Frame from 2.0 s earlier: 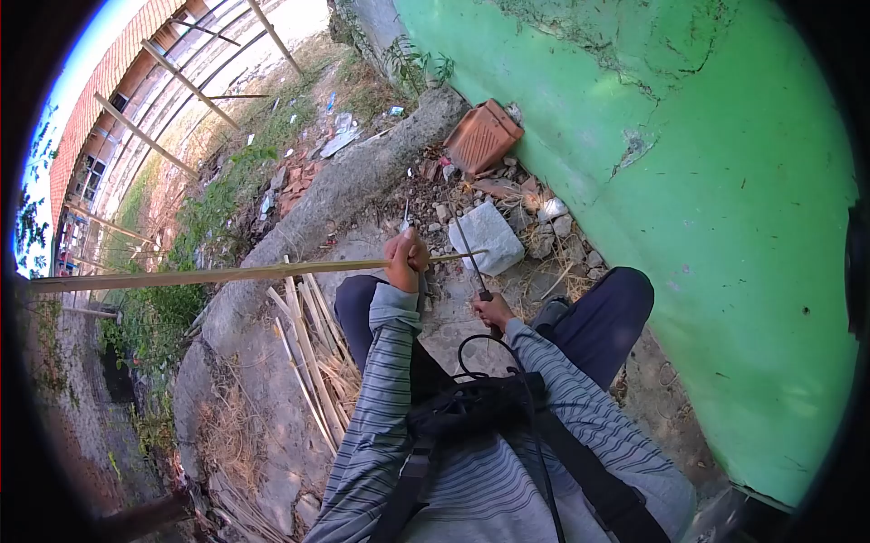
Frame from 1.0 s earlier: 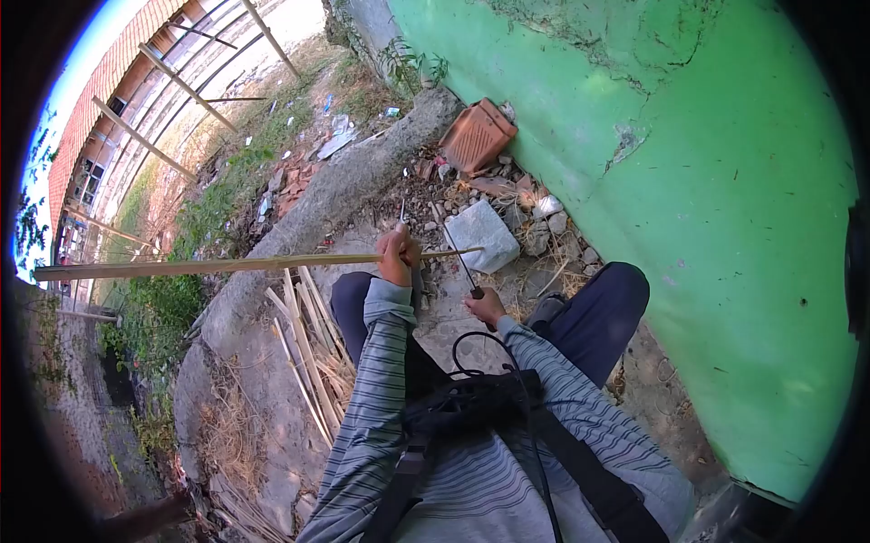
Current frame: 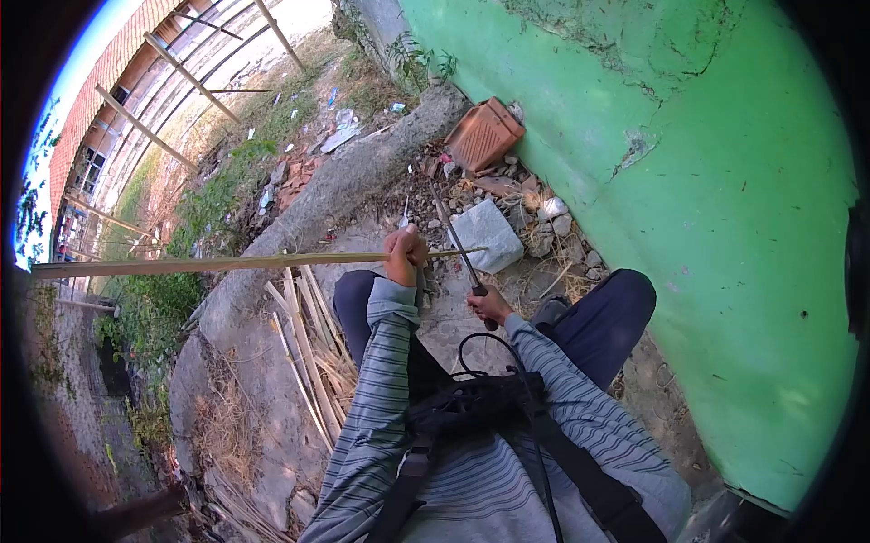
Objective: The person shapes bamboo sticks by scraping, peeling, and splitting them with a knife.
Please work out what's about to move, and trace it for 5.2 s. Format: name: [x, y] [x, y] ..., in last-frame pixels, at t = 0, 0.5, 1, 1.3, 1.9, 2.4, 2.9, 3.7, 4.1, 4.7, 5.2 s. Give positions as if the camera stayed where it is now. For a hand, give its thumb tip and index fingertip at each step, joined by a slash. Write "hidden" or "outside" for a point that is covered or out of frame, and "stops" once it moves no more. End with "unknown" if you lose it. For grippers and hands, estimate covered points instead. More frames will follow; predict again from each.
long knife with dark handle: [464, 255] [462, 258] [472, 258] [472, 256] [473, 258] [467, 258] [490, 264] [470, 258] stops
right hand: [467, 299]/[472, 300] [463, 299]/[469, 304] [473, 298]/[477, 304] [471, 299]/[476, 303] [470, 300]/[475, 302] [467, 299]/[473, 304] [487, 306]/[491, 310] [472, 297]/[477, 302] stops

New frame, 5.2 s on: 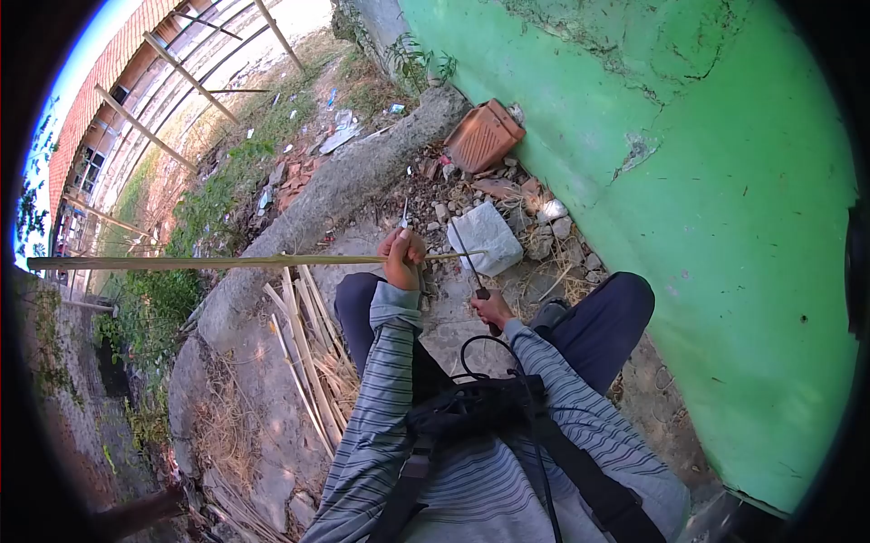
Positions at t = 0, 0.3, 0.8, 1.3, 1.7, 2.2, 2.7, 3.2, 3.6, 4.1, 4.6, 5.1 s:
long bamboo stick: [272, 261] [273, 264] [270, 265] [271, 269] [268, 266] [262, 266] [263, 264] [265, 274] [294, 328] [285, 328] [280, 345] [409, 269]
long knife with dark handle: [470, 262] [475, 262] [472, 261] [462, 259] [464, 261] [478, 261] [480, 262] [482, 262] [481, 267] [479, 265] [468, 249] [434, 224]
left hand: [404, 230]/[406, 249] [402, 233]/[401, 255] [411, 239]/[406, 263] [419, 243]/[414, 265] [417, 241]/[412, 264] [413, 241]/[404, 262] [408, 240]/[402, 261] [422, 257]/[396, 255] [439, 337]/[409, 350] [478, 267]/[456, 247] [435, 269]/[429, 264] [409, 278]/[406, 292]
right hand: [470, 300]/[476, 307] [475, 303]/[481, 309] [471, 302]/[476, 309] [469, 300]/[475, 306] [470, 303]/[474, 309] [473, 306]/[477, 311] [480, 307]/[484, 312] [478, 309]/[481, 313] [479, 311]/[482, 314] [479, 313]/[485, 318] [485, 296]/[491, 297] [477, 279]/[481, 273]

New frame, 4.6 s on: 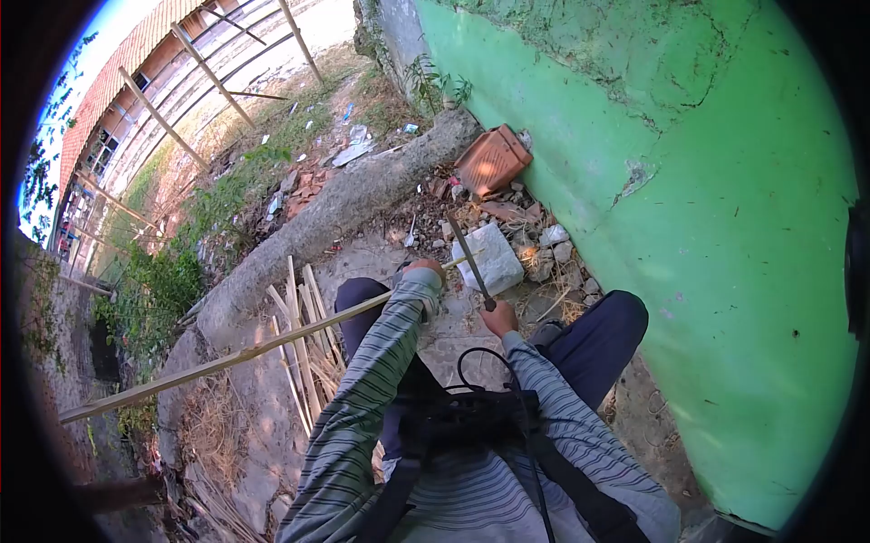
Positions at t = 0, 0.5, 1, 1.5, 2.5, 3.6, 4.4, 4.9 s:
long bamboo stick: [283, 339] [416, 274] [429, 285] [436, 287] [436, 293] [434, 301] [436, 289] [451, 288]
long knife with dark handle: [472, 265] [441, 235] [436, 251] [431, 253] [445, 248] [507, 225] [435, 258] [441, 253]
left hand: [439, 280]/[434, 276] [416, 282]/[411, 297] [434, 293]/[428, 311] [441, 295]/[431, 314] [436, 300]/[429, 311] [433, 310]/[424, 319] [435, 297]/[428, 311] [452, 296]/[445, 309]
right hand: [485, 310]/[490, 312] [478, 289]/[483, 284] [487, 300]/[491, 288] [483, 300]/[488, 293] [492, 293]/[495, 290] [525, 279]/[532, 280] [485, 302]/[488, 298] [485, 302]/[490, 296]

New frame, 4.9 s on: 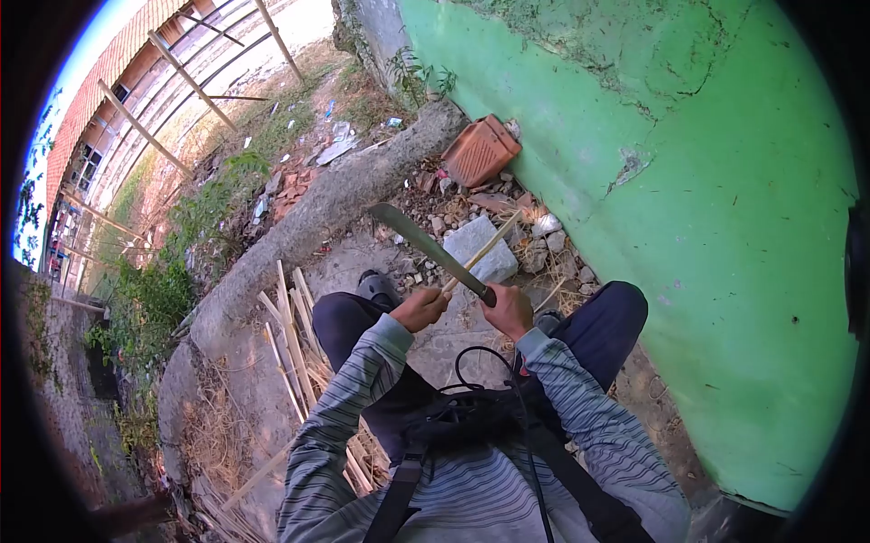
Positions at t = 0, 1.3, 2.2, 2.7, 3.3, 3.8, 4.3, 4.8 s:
long knife with dark handle: [435, 252] [447, 247] [450, 246] [452, 245] [486, 227] stops
right hand: [483, 300]/[488, 294] [489, 295]/[491, 290] [493, 290]/[497, 286] [494, 291]/[497, 287] [508, 281]/[513, 279] stops

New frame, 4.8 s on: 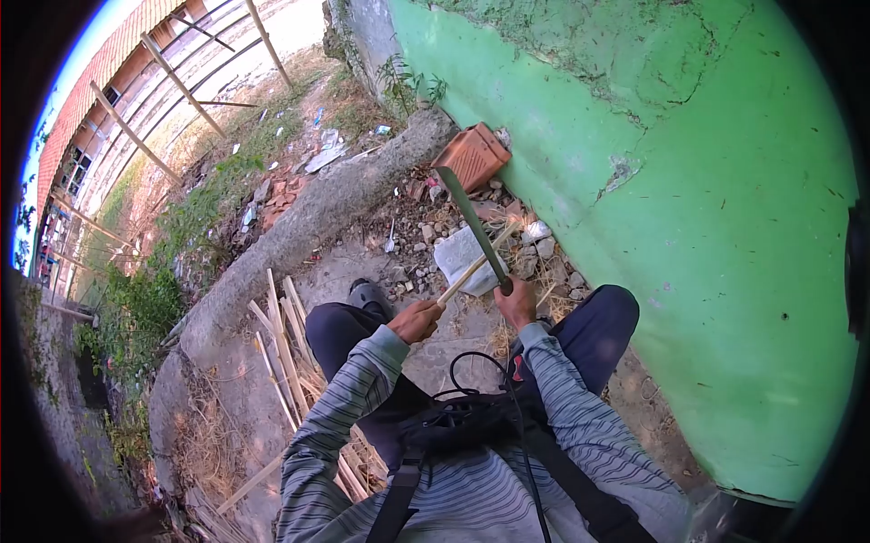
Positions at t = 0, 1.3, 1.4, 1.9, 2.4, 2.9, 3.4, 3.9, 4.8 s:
long knife with dark handle: [478, 231] [499, 223] [479, 232] [495, 222] [432, 264] [436, 265] [452, 257] [478, 239] [502, 234]
left hand: [445, 306]/[438, 318] [444, 325]/[438, 329] [445, 321]/[441, 327] [445, 316]/[438, 323] [448, 310]/[442, 324] [446, 313]/[440, 319] [443, 316]/[437, 321] stops
right hand: [497, 285]/[502, 284] [509, 280]/[515, 284] [507, 280]/[514, 282] [506, 281]/[512, 283] [481, 307]/[485, 297] [485, 305]/[490, 302] [494, 301]/[499, 299] [505, 292]/[508, 288] [515, 288]/[519, 288]

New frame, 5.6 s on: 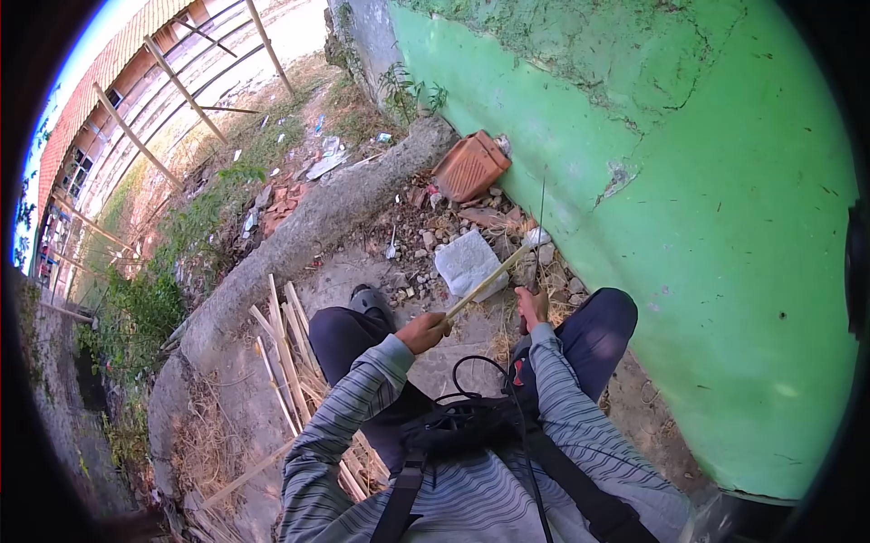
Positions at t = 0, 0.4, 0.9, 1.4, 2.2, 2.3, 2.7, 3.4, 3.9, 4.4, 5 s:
long knife with dark handle: [538, 244] [546, 234] [543, 224] [457, 260] [447, 270] [447, 269] [452, 264] [450, 266] [450, 270] [455, 267] [446, 275]
left hand: [452, 323]/[443, 335] [459, 316]/[443, 336] [461, 310]/[443, 326] [459, 314]/[447, 316] [441, 321]/[439, 320] [440, 322]/[438, 320] [442, 319]/[439, 318] [442, 321]/[439, 320] [444, 326]/[440, 325] stops
right hand: [517, 289]/[522, 293] [515, 275]/[516, 277] [511, 276]/[514, 279] [482, 316]/[490, 318] [479, 321]/[484, 317] [480, 321]/[484, 316] [481, 319]/[484, 312] [482, 319]/[483, 311] [486, 319]/[487, 314] [492, 315]/[494, 312] [482, 325]/[486, 320]

